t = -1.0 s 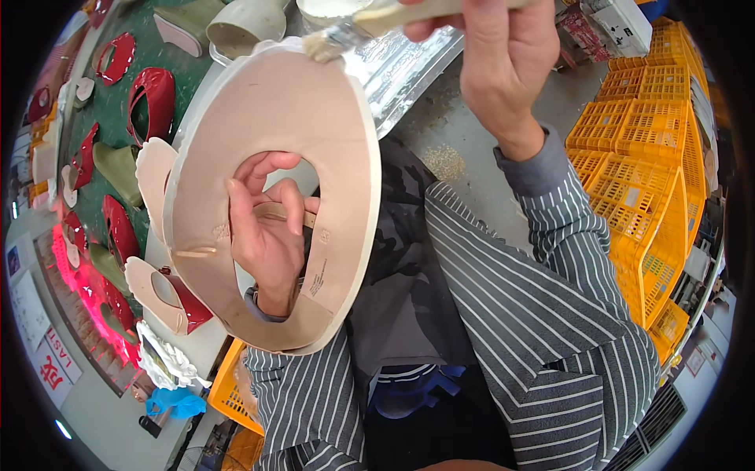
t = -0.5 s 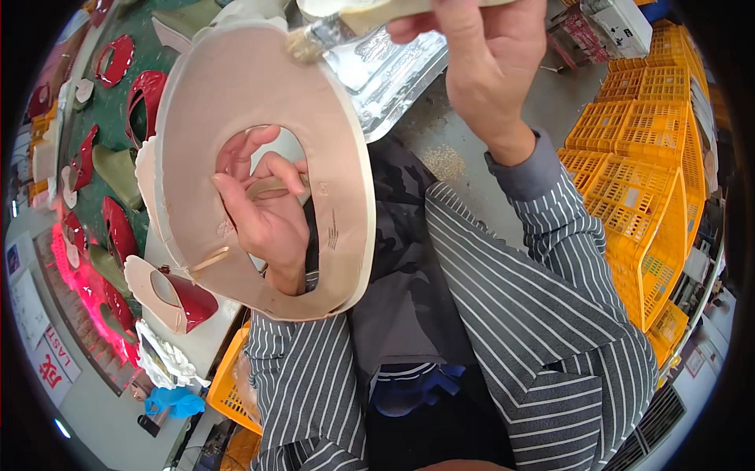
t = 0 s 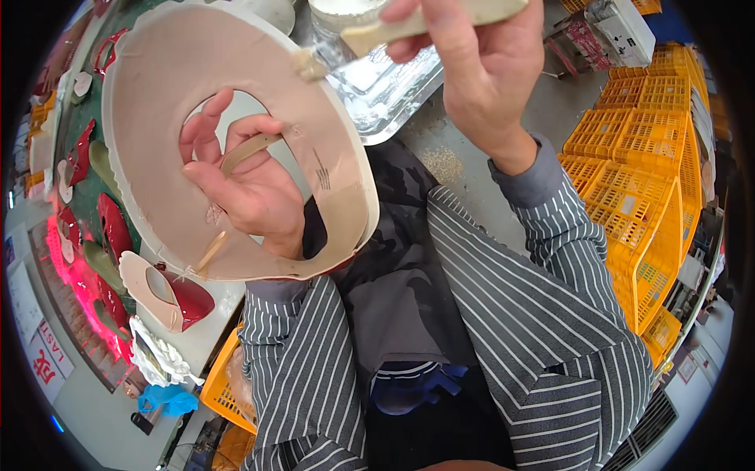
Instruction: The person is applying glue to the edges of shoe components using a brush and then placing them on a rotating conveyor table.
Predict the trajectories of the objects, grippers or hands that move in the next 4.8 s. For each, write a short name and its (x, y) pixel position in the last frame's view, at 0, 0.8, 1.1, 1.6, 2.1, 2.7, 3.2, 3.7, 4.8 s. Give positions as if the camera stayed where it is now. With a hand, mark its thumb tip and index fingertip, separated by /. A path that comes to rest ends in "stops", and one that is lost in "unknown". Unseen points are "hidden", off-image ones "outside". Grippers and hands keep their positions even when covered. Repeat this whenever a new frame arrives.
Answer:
red shoe upper with beige lining: (238, 141) (186, 149) (187, 146) (180, 184) (185, 193) (171, 183) (178, 188) (208, 148) (226, 171)
wooden-handled glue brush: (401, 28) (394, 67) (375, 107) (367, 154) (373, 128) (369, 129) (371, 145) (378, 68) outside
left hand: (177, 174)/(197, 105) (156, 215)/(147, 108) (173, 208)/(161, 99) (210, 254)/(164, 117) (220, 261)/(133, 167) (213, 248)/(151, 141) (217, 256)/(160, 137) (170, 185)/(168, 126) (192, 188)/(171, 154)
right hand: (437, 2)/outside (395, 62)/(429, 16) (362, 101)/(378, 62) (411, 49)/(414, 32) (355, 132)/(364, 98) (443, 65)/(435, 40) (364, 125)/(378, 102) (382, 75)/(401, 46) (359, 195)/(328, 215)

